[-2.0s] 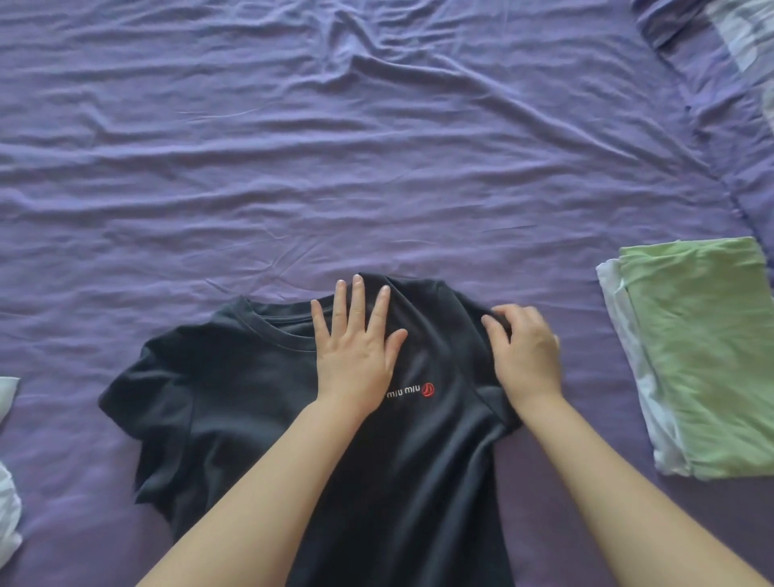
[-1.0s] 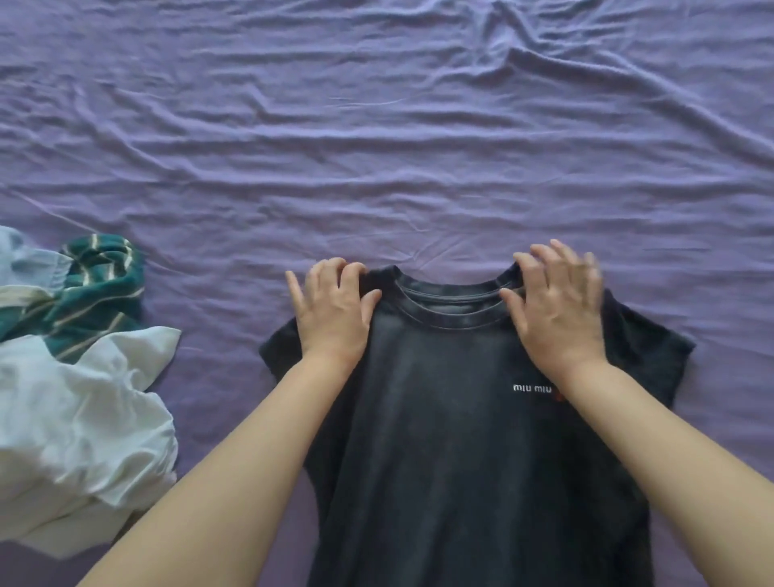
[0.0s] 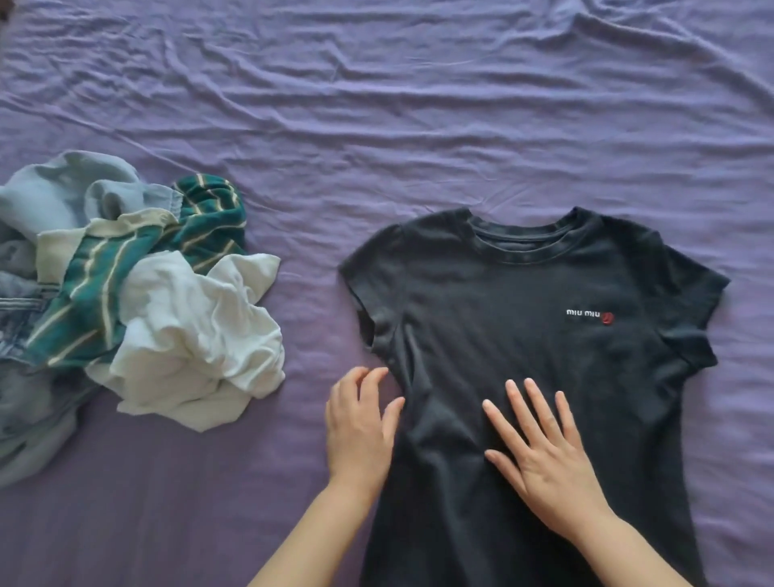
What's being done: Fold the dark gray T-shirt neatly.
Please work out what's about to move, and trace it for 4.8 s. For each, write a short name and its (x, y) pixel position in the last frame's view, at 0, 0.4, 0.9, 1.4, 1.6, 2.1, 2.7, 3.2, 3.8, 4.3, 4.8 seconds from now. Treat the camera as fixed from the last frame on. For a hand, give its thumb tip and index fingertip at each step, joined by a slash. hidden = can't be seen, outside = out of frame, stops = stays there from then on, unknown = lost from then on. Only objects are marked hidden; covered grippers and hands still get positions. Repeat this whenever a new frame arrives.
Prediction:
dark gray T-shirt: (532, 405) (545, 425) (544, 415) (543, 421) (542, 415) (538, 421) (537, 418) (536, 401) (518, 401) (498, 386) (494, 384)
left hand: (397, 406)/(379, 375) (433, 493)/(424, 482) outside/(414, 585) outside outside outside/(370, 584) outside (390, 574)/(371, 577) outside outside/(522, 554) outside/(537, 542)
right hand: (488, 443)/(490, 399) (547, 539)/(541, 490) outside outside outside outside outside outside outside outside outside

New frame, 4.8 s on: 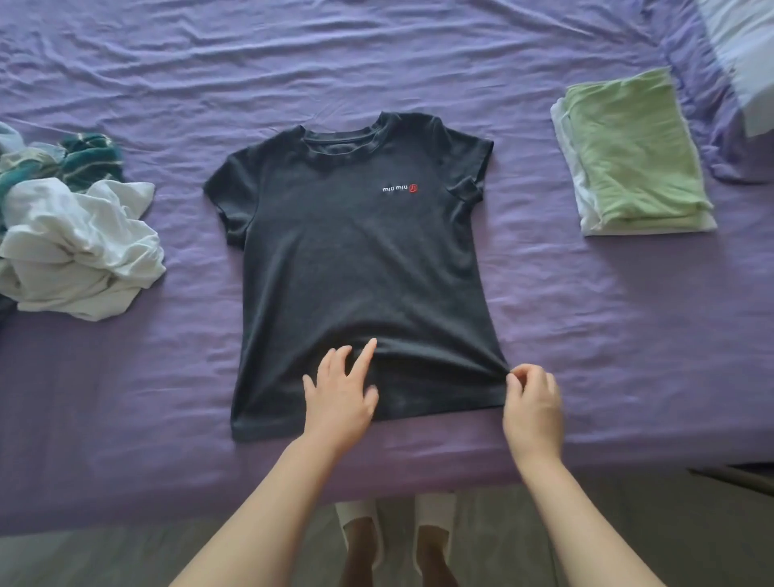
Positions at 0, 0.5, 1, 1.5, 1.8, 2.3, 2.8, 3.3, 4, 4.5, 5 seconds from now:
dark gray T-shirt: (363, 269) (360, 285) (360, 285) (360, 285) (352, 274) (347, 261) (365, 251) (353, 260) (341, 228) (341, 228) (338, 217)
left hand: (371, 382)/(368, 337) (405, 379)/(408, 357) (389, 278)/(394, 240) (432, 195)/(438, 156) (447, 177)/(430, 120) (406, 177)/(393, 143) (348, 214)/(334, 176) (383, 227)/(380, 191) (395, 237)/(395, 206) (227, 190)/(202, 164) (225, 169)/(216, 173)
right hand: (512, 375)/(514, 376) (480, 407)/(460, 369) (429, 280)/(429, 244) (461, 164)/(478, 143) (469, 150)/(478, 142) (426, 127)/(420, 125) (400, 178)/(409, 152) (438, 225)/(440, 198) (428, 236)/(426, 208) (259, 217)/(256, 177) (254, 219)/(257, 179)

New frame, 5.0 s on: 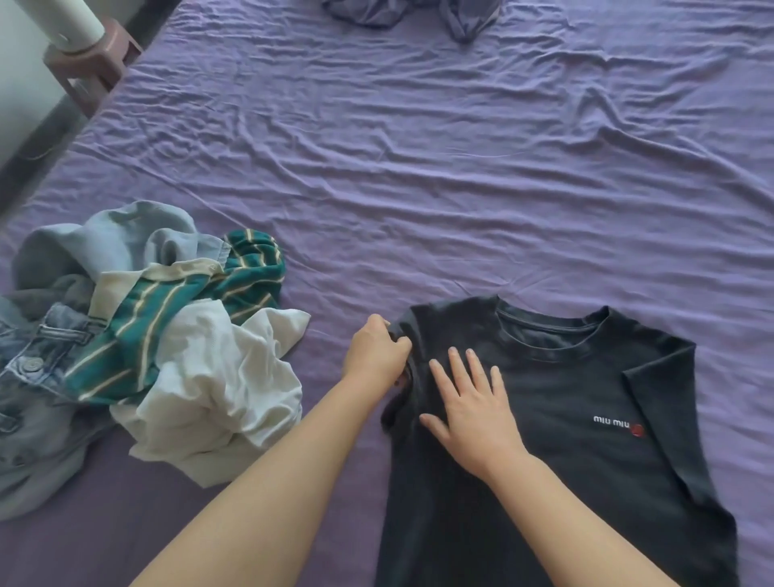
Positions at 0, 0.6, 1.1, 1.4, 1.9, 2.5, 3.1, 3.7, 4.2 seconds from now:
dark gray T-shirt: (556, 478) (544, 493) (538, 521) (538, 521) (540, 511) (533, 450) (535, 427) (543, 425) (542, 414)
left hand: (404, 336)/(388, 331) (478, 398)/(464, 343) outside/(530, 580) outside outside (503, 403)/(508, 392) (480, 312)/(475, 310) (458, 337)/(453, 332) (463, 338)/(438, 300)
right hand: (420, 406)/(434, 352) (511, 476)/(521, 432) outside outside outside (638, 422)/(632, 418) (651, 345)/(648, 342) (678, 368)/(670, 362) (684, 357)/(704, 353)

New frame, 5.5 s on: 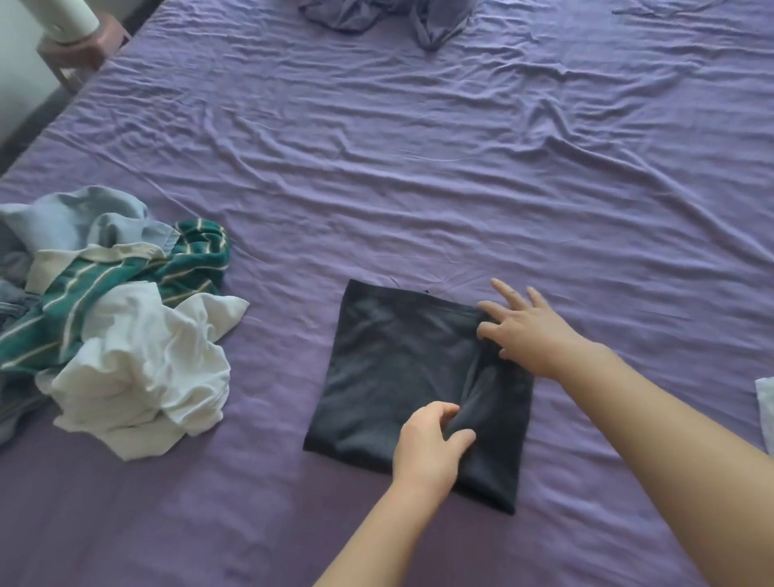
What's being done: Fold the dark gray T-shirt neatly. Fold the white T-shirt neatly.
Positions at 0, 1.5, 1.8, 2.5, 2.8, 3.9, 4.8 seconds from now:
dark gray T-shirt: (423, 390) (448, 407) (720, 459) outside outside outside outside
left hand: (470, 428)/(457, 403) (409, 353)/(416, 347) (606, 376)/(619, 363) outside outside outside outside
right hand: (498, 345)/(477, 329) (493, 382)/(506, 334) (720, 422)/(749, 361) outside outside outside outside/(3, 472)

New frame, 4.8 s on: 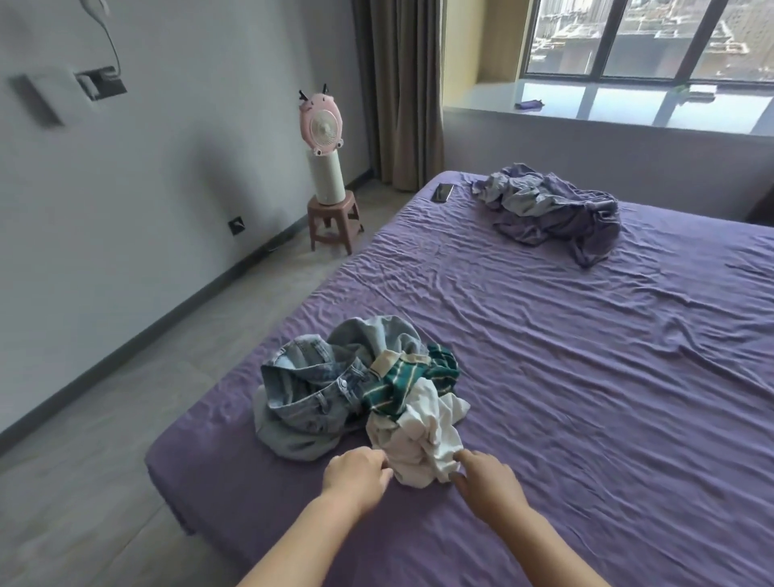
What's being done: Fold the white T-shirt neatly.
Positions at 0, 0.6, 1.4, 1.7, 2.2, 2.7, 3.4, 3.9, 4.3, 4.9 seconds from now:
white T-shirt: (418, 436) (423, 435) (584, 351) (750, 437) outside outside (676, 448) (666, 491) (665, 510) outside
left hand: (393, 464)/(388, 458) (394, 411)/(397, 404) (546, 308)/(543, 306) outside/(738, 295) outside outside outside (632, 242)/(624, 250) (660, 279)/(651, 284) outside/(695, 326)
right hand: (452, 465)/(455, 456) (421, 414)/(423, 414) (647, 237)/(640, 241) outside outside outside (744, 513)/outside outside outside unknown

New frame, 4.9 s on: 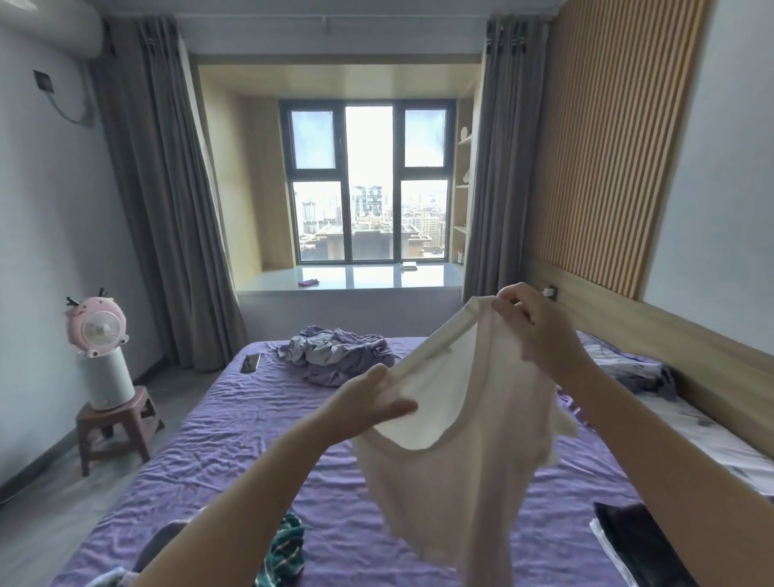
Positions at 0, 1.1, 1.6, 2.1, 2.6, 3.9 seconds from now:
white T-shirt: (466, 448) (571, 517) (500, 565) outside outside outside
left hand: (413, 404)/(386, 393) (476, 413)/(479, 412) (380, 393)/(385, 394) (331, 439)/(331, 433) (384, 509)/(402, 486) (432, 559)/(422, 568)
right hand: (498, 300)/(497, 308) (600, 371)/(607, 380) (598, 410)/(587, 405) (663, 455)/(678, 482) (638, 488)/(659, 496) (502, 578)/(505, 565)

